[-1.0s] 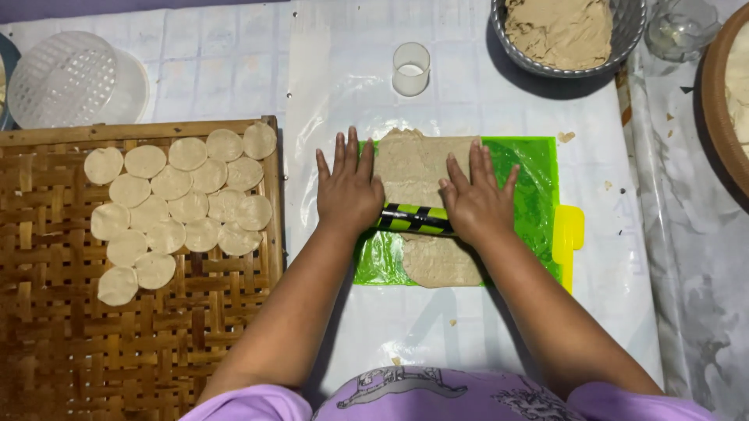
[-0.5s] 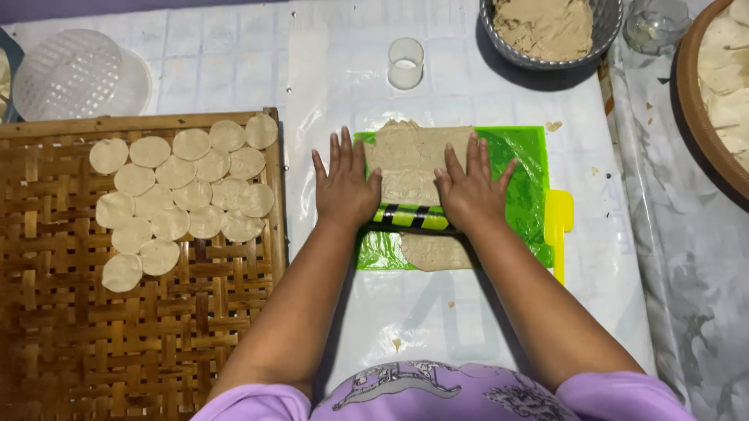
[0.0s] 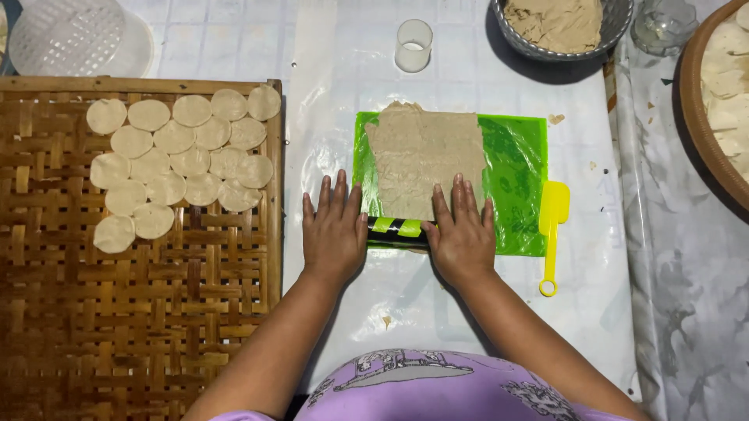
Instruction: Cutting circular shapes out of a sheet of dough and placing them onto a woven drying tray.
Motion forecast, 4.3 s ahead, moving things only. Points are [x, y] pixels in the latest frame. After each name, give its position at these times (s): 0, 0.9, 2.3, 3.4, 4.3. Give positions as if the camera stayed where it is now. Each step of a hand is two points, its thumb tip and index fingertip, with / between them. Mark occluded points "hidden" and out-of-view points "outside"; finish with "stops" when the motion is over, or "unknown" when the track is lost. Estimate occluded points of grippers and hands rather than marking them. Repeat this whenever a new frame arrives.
green and black striped rolling pin: [397, 232] [424, 209] [439, 237] [400, 143] [400, 93]
left hand: [365, 216]/[359, 185] [401, 182]/[381, 161] [421, 213]/[402, 183] [370, 124]/[361, 99] [323, 15]/outside
right hand: [422, 223]/[435, 185] [444, 182]/[451, 160] [467, 210]/[472, 189] [414, 137]/[441, 109] [433, 119]/[430, 89]

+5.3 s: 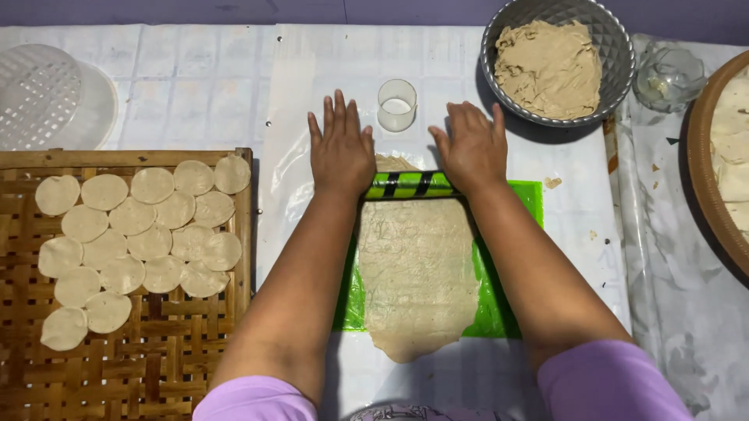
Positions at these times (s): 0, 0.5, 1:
green and black striped rolling pin: [407, 185] [394, 189] [409, 290]
left hand: [370, 128]/[353, 104] [331, 172]/[319, 135] [389, 245]/[360, 202]
right hand: [429, 130]/[449, 108] [439, 214]/[440, 177] [427, 257]/[438, 226]

